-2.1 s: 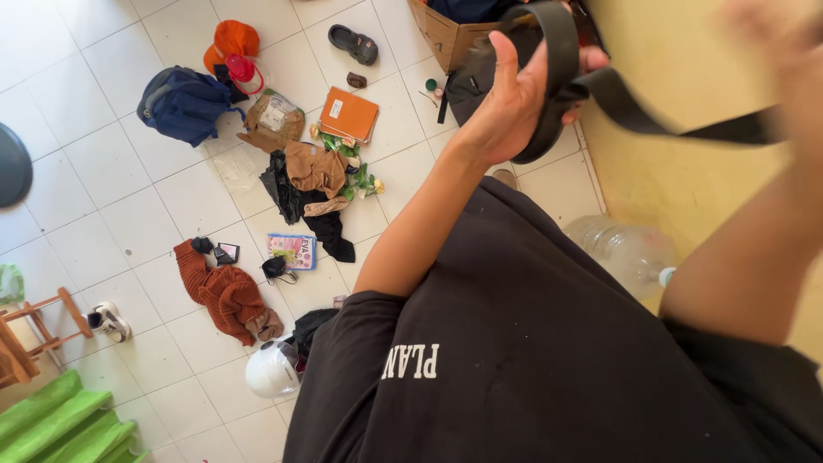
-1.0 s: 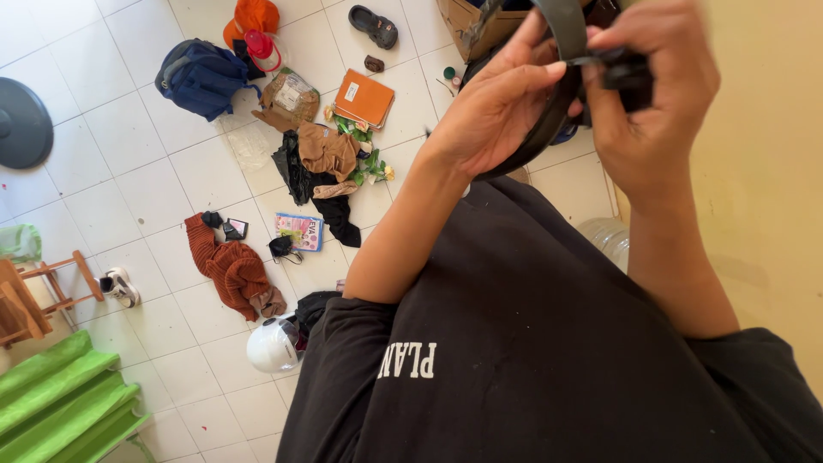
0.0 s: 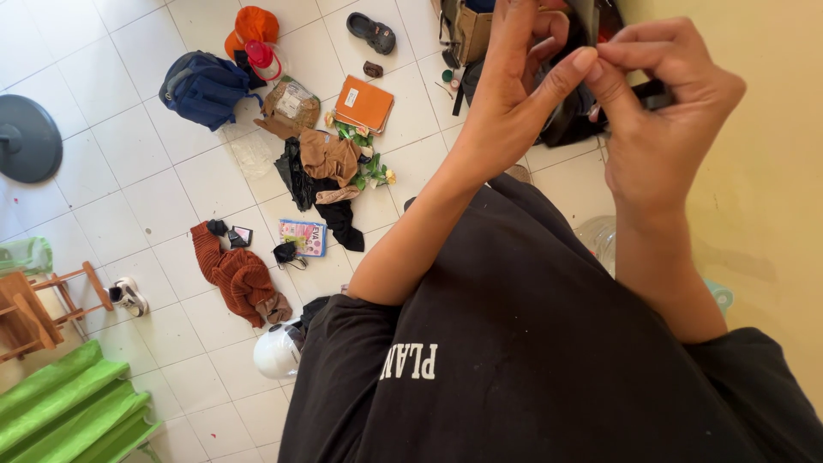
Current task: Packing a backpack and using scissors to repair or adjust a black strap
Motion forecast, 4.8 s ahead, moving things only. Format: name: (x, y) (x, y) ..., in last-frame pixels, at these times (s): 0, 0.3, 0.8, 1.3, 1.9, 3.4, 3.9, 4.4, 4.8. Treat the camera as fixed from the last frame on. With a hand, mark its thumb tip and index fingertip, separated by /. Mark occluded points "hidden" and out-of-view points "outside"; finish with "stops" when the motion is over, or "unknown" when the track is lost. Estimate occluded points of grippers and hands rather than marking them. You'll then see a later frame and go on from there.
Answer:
black belt with metal buckle: (586, 36) (589, 30) (576, 33) (555, 37) (571, 63) (545, 6) (522, 18) (534, 38) (546, 66)
left hand: (589, 52)/outside (589, 52)/(575, 14) (563, 19)/outside (534, 3)/outside (561, 42)/(535, 2) unknown
right hand: (576, 48)/(595, 43) (607, 41)/(613, 46) (580, 41)/(601, 35) (567, 36)/(581, 57) (577, 123)/(592, 116) (603, 39)/(641, 18) (509, 87)/(563, 1) (549, 67)/(567, 68) (528, 83)/(541, 37)

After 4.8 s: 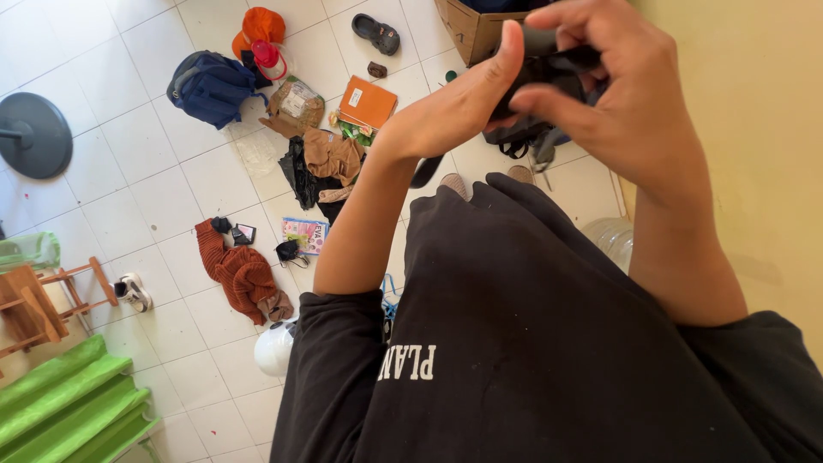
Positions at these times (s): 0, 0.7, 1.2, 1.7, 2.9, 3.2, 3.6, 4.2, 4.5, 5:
black belt with metal buckle: (540, 54) (559, 78) (565, 85) (586, 81) (549, 55) (576, 62) (569, 74) (563, 81) (557, 61) (539, 50)
left hand: (524, 28)/(505, 95) (496, 139)/(517, 136) (543, 131)/(557, 115) (455, 177)/(480, 163) (551, 105)/(544, 130) (539, 122)/(554, 94) (541, 135)/(572, 99) (542, 18)/(568, 35) (529, 11)/(545, 22) (512, 23)/(520, 7)
right hand: (523, 73)/(536, 26) (617, 24)/(643, 24) (593, 36)/(610, 48) (802, 10)/(799, 23) (565, 71)/(576, 70) outside/(683, 10) (676, 23)/(685, 42) (647, 82)/(595, 77) (543, 60)/(563, 56) (545, 48)/(553, 61)

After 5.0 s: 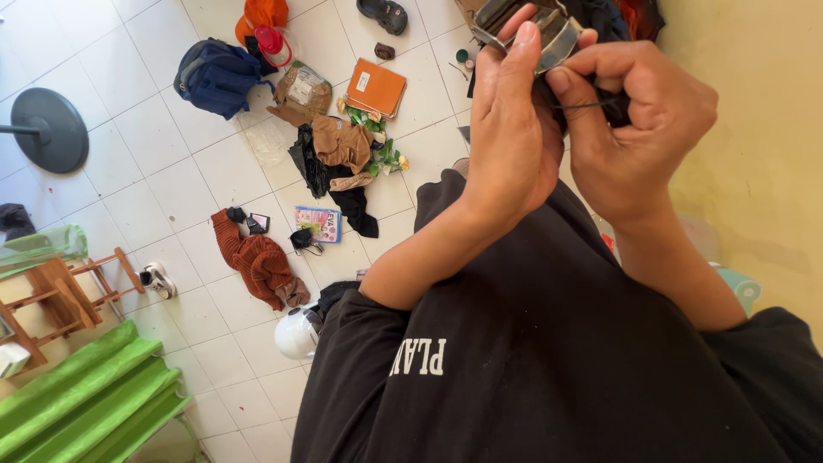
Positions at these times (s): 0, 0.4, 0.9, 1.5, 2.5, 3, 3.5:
black belt with metal buckle: (556, 58) (556, 35) (567, 31) (569, 42) (607, 42) (612, 35) (606, 39)
left hand: (527, 30)/(535, 8) (543, 52)/(530, 8) (575, 57)/(548, 59) (561, 69)/(538, 84) (583, 83)/(584, 8) (582, 86)/(604, 65) (591, 87)/(593, 67)
right hand: (562, 59)/(570, 73) (562, 84)/(581, 78) (582, 92)/(589, 78) (603, 93)/(606, 94) (604, 60)/(615, 51) (591, 105)/(587, 99) (717, 52)/(764, 4)

